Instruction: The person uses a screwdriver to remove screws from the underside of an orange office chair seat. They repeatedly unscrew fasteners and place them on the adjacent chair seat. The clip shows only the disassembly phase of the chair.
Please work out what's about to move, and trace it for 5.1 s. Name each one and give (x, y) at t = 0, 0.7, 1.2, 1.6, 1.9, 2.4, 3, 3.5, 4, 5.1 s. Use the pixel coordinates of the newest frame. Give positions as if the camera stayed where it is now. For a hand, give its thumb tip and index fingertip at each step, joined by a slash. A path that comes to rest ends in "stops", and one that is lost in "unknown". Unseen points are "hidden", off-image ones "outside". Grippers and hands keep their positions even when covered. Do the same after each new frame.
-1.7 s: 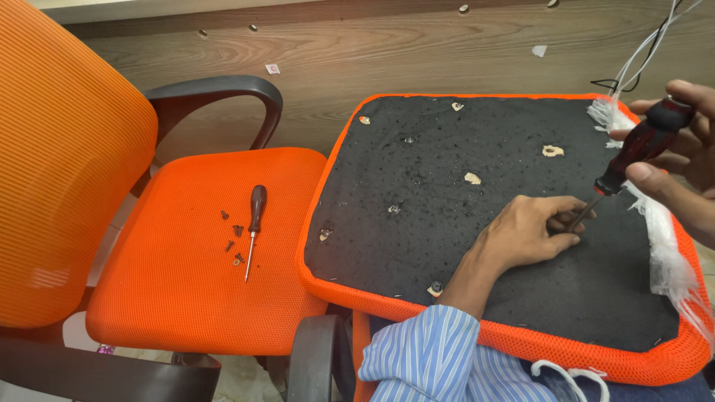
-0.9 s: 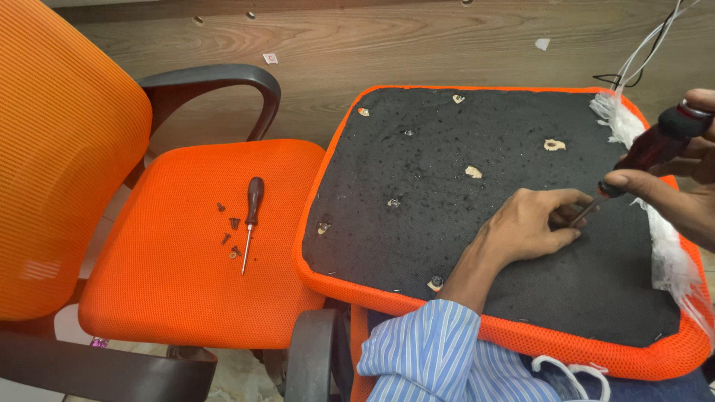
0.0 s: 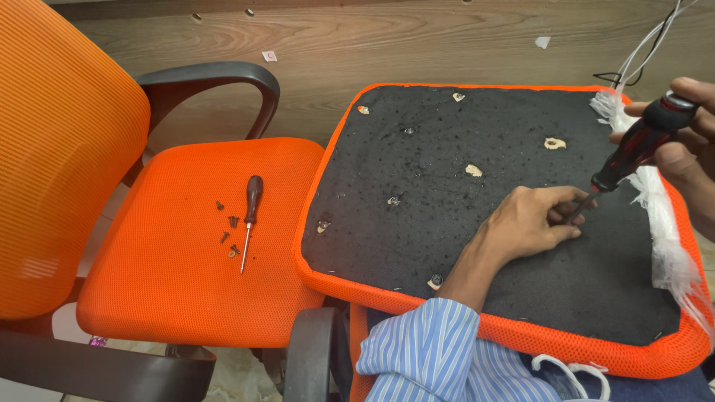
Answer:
red and black screwdriver: (632, 151) (634, 152) (636, 148) (637, 149) (632, 157) (635, 149) (657, 156) (643, 146) (638, 146) (594, 142)
left hand: (578, 235)/(587, 205) (577, 235)/(589, 203) (580, 234)/(590, 204) (581, 235)/(592, 207) (580, 235)/(592, 204) (582, 235)/(591, 204) (581, 233)/(594, 200) (581, 232)/(591, 201) (578, 231)/(586, 198) (558, 219)/(562, 192)
right hand: (659, 150)/(674, 86) (645, 161)/(681, 90) (625, 165)/(658, 88) (621, 165)/(654, 86) (649, 162)/(675, 101) (638, 167)/(676, 97) (632, 163)/(688, 100) (657, 140)/(673, 90) (632, 156)/(672, 95) (601, 152)/(638, 90)

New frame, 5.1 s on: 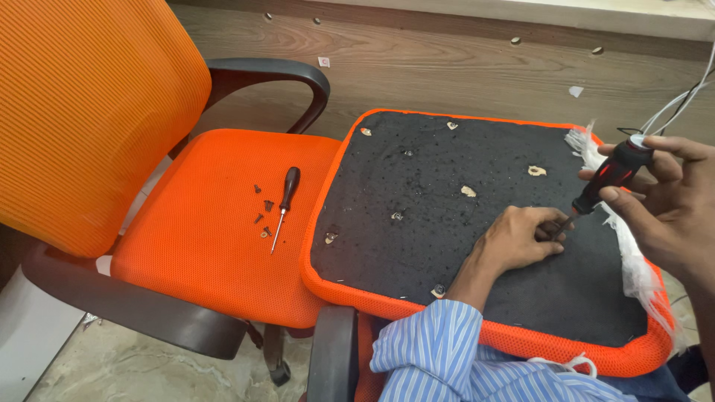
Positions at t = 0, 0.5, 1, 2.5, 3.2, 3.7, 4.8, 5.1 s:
red and black screwdriver: (603, 182) (571, 177) (556, 173) (563, 159) (576, 165) (582, 166) (600, 173) (618, 170)
left hand: (561, 250)/(567, 226) (530, 234)/(532, 210) (517, 234)/(518, 211) (535, 230)/(537, 209) (541, 232)/(546, 204) (543, 233)/(551, 206) (552, 244)/(560, 218) (552, 242)/(559, 216)
right hand: (608, 192)/(647, 142) (576, 189)/(614, 142) (569, 180)/(599, 136) (570, 159)/(592, 122) (572, 162)/(598, 117) (580, 163)/(607, 121) (617, 165)/(630, 126) (633, 160)/(667, 121)

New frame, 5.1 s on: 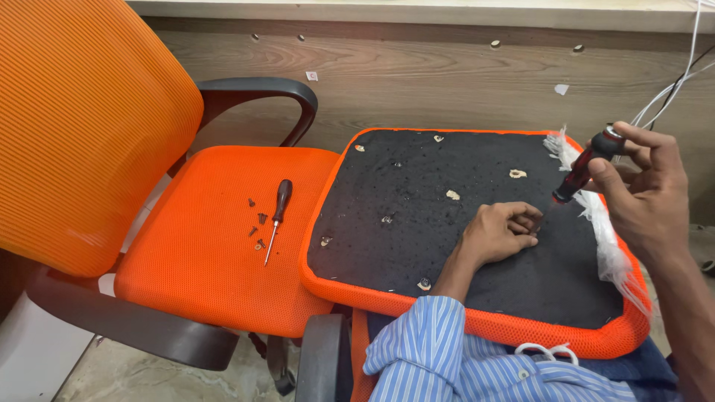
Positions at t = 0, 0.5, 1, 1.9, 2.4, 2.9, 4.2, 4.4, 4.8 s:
red and black screwdriver: (581, 172) (562, 177) (581, 174) (582, 176) (577, 171) (576, 175) (598, 178) (610, 180) (608, 186)
left hand: (532, 242)/(537, 218) (533, 239)/(540, 220) (540, 237)/(541, 228) (541, 238)/(546, 224) (551, 241)/(546, 228) (548, 239)/(551, 232) (546, 237)/(556, 230) (549, 236)/(558, 230) (550, 240)/(561, 236)
right hand: (593, 162)/(619, 127) (549, 180)/(589, 135) (562, 188)/(609, 132) (563, 192)/(604, 139) (573, 177)/(600, 135) (570, 182)/(595, 139) (583, 188)/(608, 136) (595, 186)/(632, 138) (588, 188)/(639, 143)

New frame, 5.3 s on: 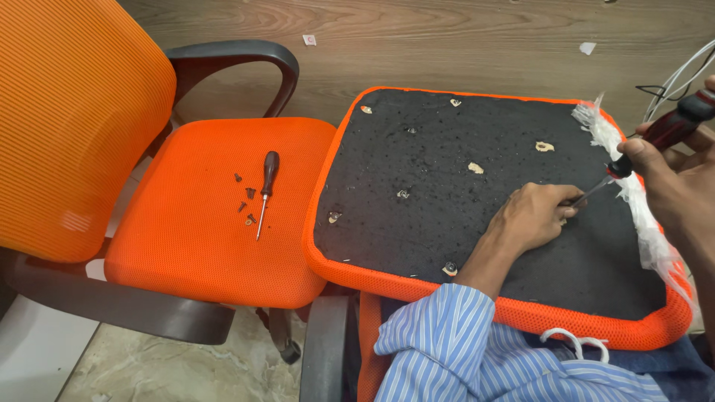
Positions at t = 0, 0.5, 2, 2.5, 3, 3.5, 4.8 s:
red and black screwdriver: (655, 140) (642, 141) (330, 189) (290, 212) (267, 231) (267, 231) (302, 208)
small black screw: (251, 218) (251, 218) (251, 218) (251, 218) (251, 218) (251, 218) (285, 215)
left hand: (574, 212)/(582, 199) (557, 208)/(566, 197) (283, 192)/(289, 187) (266, 234)/(247, 215) (261, 251)/(232, 238) (264, 249)/(240, 235) (277, 209)/(277, 207)
right hand: (630, 148)/(676, 109) (632, 147)/(640, 134) (342, 197)/(337, 174) (301, 223)/(300, 202) (280, 239)/(277, 216) (278, 243)/(274, 221) (323, 216)/(322, 185)

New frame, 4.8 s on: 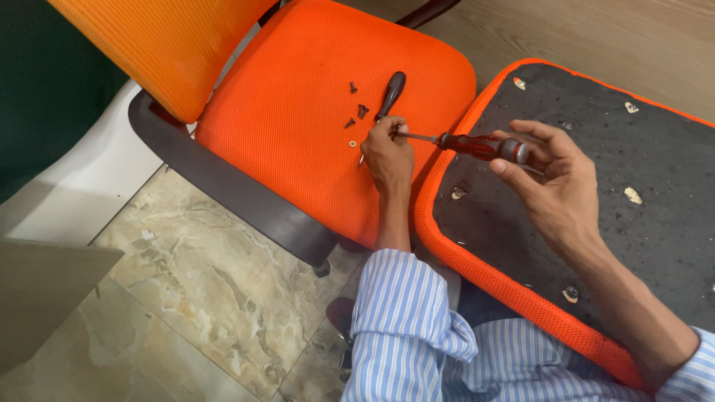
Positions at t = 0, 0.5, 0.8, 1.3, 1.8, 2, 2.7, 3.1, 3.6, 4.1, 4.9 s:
red and black screwdriver: (471, 145) outside outside outside outside outside outside outside outside outside outside
small black screw: (395, 133) (647, 132) outside outside outside outside outside outside outside outside hidden
left hand: (404, 125)/(402, 123) (642, 127)/(653, 100) outside outside outside outside outside outside outside outside outside
right hand: (497, 167)/(514, 128) outside outside outside outside outside outside outside outside outside outside

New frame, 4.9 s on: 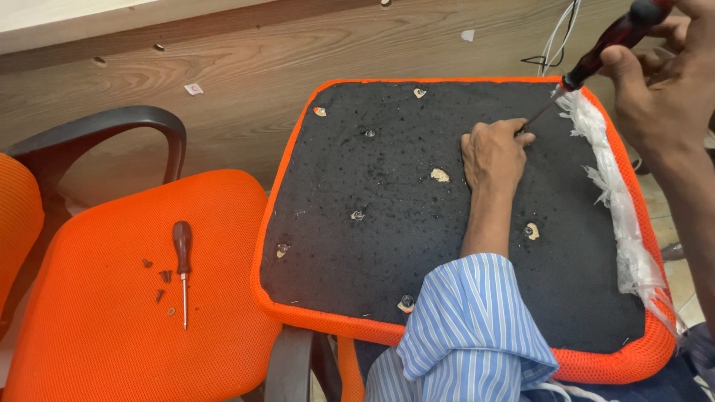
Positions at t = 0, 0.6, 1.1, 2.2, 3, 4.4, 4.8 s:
red and black screwdriver: (601, 54) (584, 62) (568, 70) (576, 69) stops
right hand: (610, 67)/(656, 16) (582, 65)/(627, 14) (563, 69)/(609, 25) (567, 90)/(630, 37) (573, 100)/(621, 59) (571, 99)/(617, 57) (553, 100)/(617, 51)

